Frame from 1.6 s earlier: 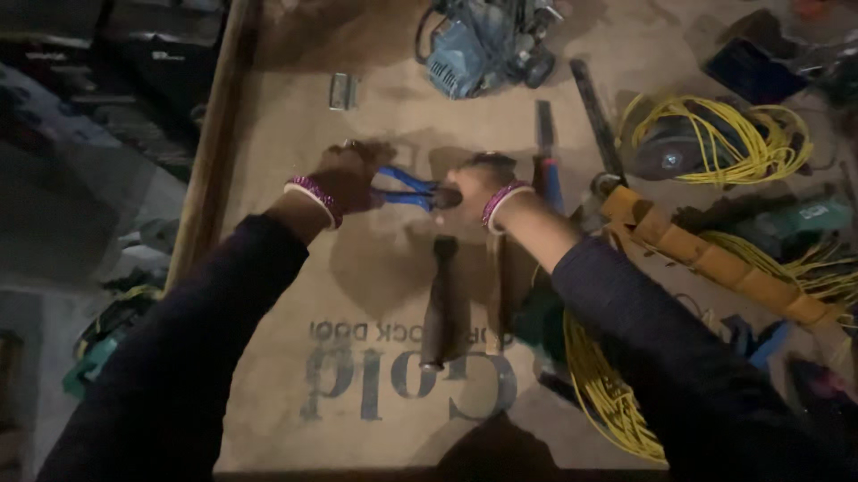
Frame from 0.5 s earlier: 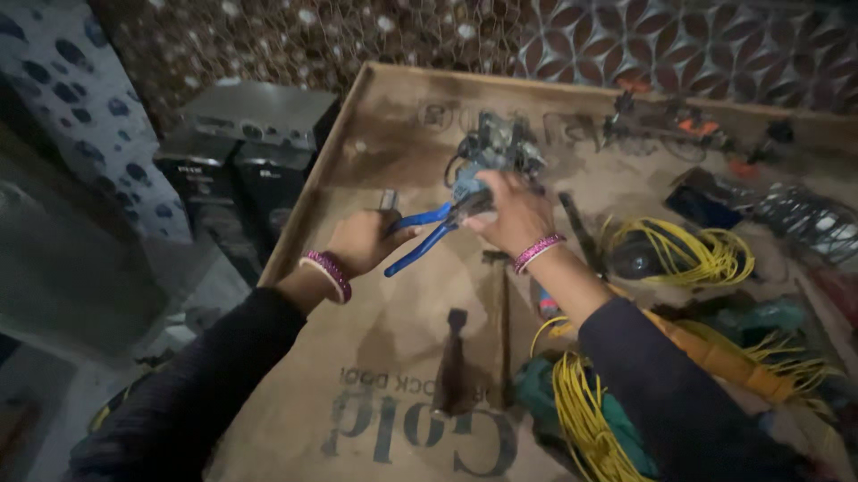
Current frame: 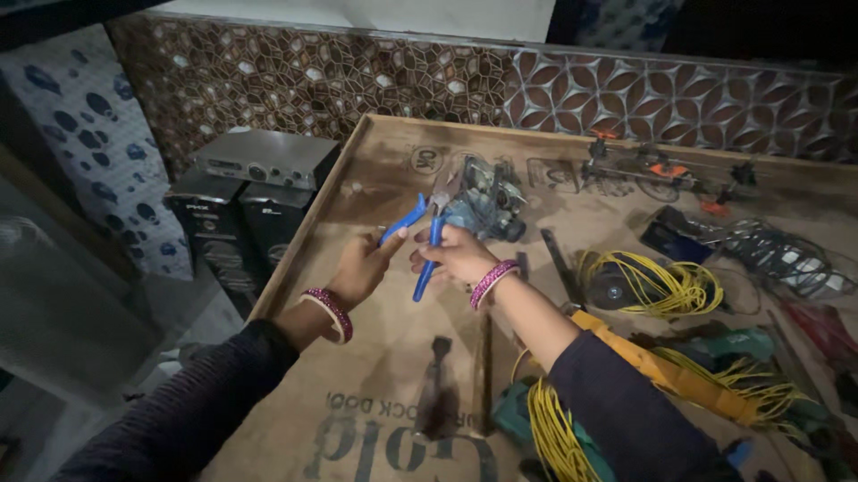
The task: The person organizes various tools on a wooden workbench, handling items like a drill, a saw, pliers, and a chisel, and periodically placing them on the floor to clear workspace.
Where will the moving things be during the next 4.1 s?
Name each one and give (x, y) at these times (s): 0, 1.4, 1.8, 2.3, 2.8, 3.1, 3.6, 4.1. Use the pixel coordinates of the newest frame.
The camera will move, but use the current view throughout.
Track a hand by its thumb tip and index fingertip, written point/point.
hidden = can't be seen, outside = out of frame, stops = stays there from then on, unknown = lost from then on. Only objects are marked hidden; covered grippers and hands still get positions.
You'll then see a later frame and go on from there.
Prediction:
blue-handled pliers: (426, 222) outside hidden hidden hidden hidden hidden outside
left hand: (402, 233)/(394, 256) outside unknown
right hand: (423, 246)/(416, 240) outside unknown

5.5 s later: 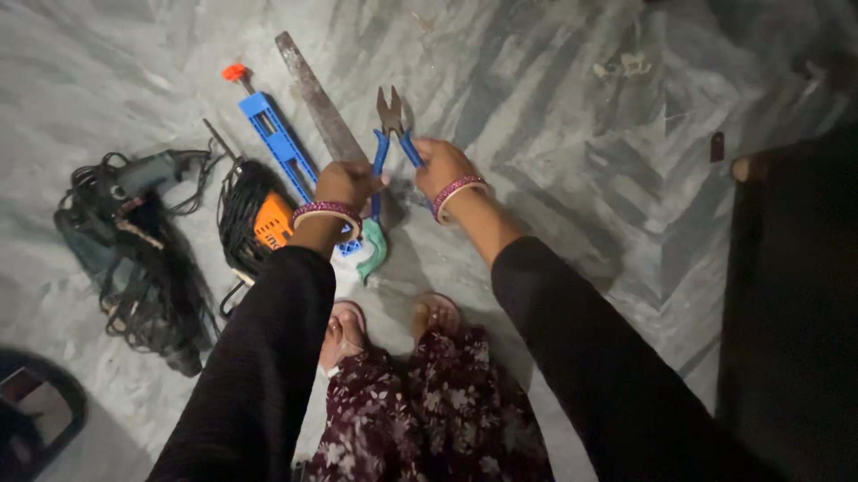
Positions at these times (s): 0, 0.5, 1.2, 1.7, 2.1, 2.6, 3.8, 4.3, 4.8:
left hand: (385, 181)/(372, 187) (387, 185)/(383, 175) (343, 191)/(335, 148) unknown
right hand: (421, 172)/(413, 145) (433, 156)/(418, 127) (437, 161)/(417, 147) unknown

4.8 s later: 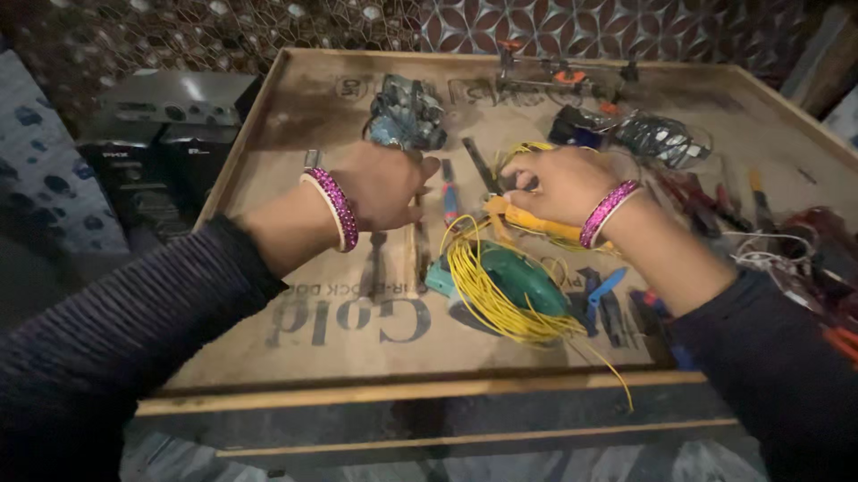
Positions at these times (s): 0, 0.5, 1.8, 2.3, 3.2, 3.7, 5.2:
chisel with blue and red handle: (449, 190) (449, 190) (456, 188) (471, 132) (489, 94) (444, 99) outside
left hand: (416, 211)/(418, 182) (420, 213)/(423, 183) (435, 195)/(425, 185) (461, 118)/(464, 152) (461, 121)/(457, 140) (408, 117)/(407, 91) outside
right hand: (509, 201)/(509, 174) (478, 194)/(477, 179) (442, 188)/(441, 197) (458, 130)/(449, 130) (463, 119)/(461, 102) (475, 85)/(465, 108) outside

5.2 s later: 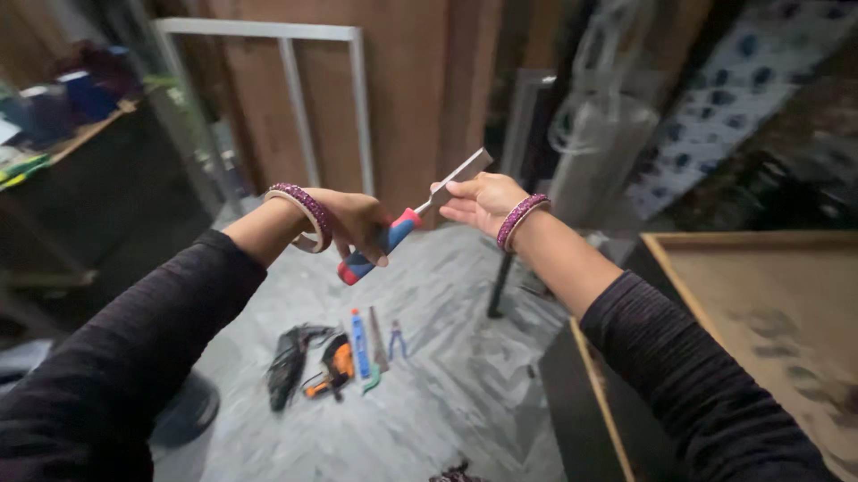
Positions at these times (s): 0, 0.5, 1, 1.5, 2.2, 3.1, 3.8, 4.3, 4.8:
chisel with blue and red handle: (413, 217) (270, 240) (233, 221) (210, 249) (205, 300) (242, 342) (268, 376) stops
left hand: (382, 267)/(379, 253) (252, 293)/(261, 278) (231, 271)/(232, 258) (221, 287)/(219, 274) (205, 330)/(202, 319) (235, 353)/(231, 348) (266, 386)/(264, 383) (267, 398)/(261, 395) (266, 388)/(258, 384)
right hand: (452, 183)/(454, 181) (297, 209)/(292, 206) (249, 199)/(242, 200) (213, 242)/(210, 247) (204, 301)/(205, 300) (236, 342)/(239, 345) (270, 371)/(271, 375) (266, 378)/(265, 383) (275, 375)/(271, 383)

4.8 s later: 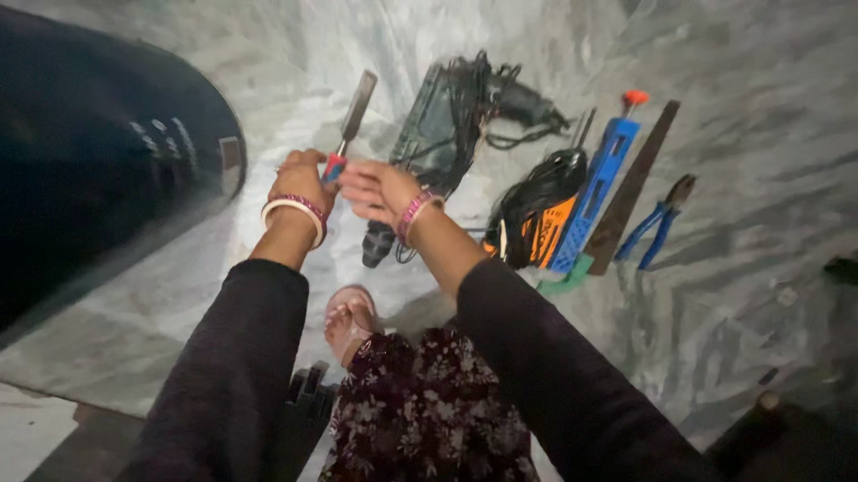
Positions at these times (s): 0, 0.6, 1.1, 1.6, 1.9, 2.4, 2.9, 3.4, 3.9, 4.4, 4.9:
chisel with blue and red handle: (341, 151) (351, 234) stops
left hand: (338, 184)/(322, 157) (372, 185)/(351, 159) unknown
right hand: (366, 165)/(351, 168) (446, 176)/(435, 182) unknown

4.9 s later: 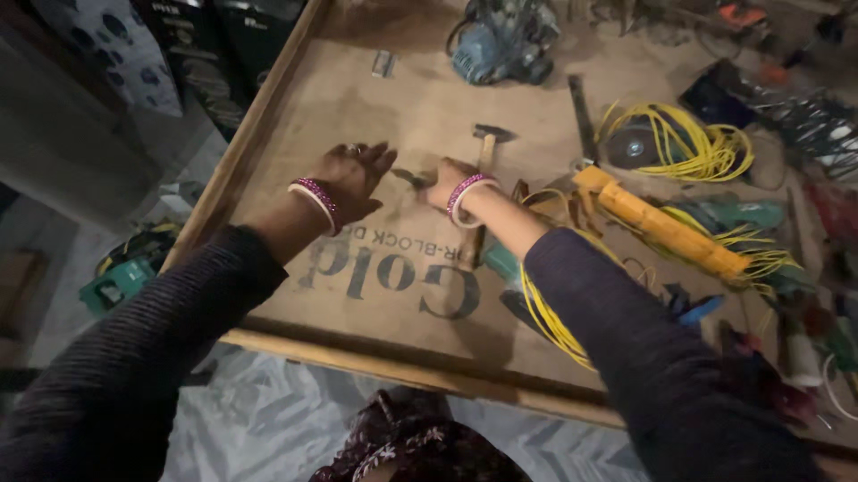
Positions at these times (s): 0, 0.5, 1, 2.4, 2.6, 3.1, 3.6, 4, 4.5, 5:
chisel with brown wooden handle: (432, 186) (457, 111) (508, 78) (6, 383) outside outside outside outside outside outside
left hand: (379, 207)/(391, 153) (399, 144)/(392, 93) (432, 58)/(423, 33) outside outside unknown
right hand: (419, 197)/(442, 177) (502, 136)/(487, 98) (532, 113)/(533, 72) (57, 420)/outside outside outside outside outside outside outside

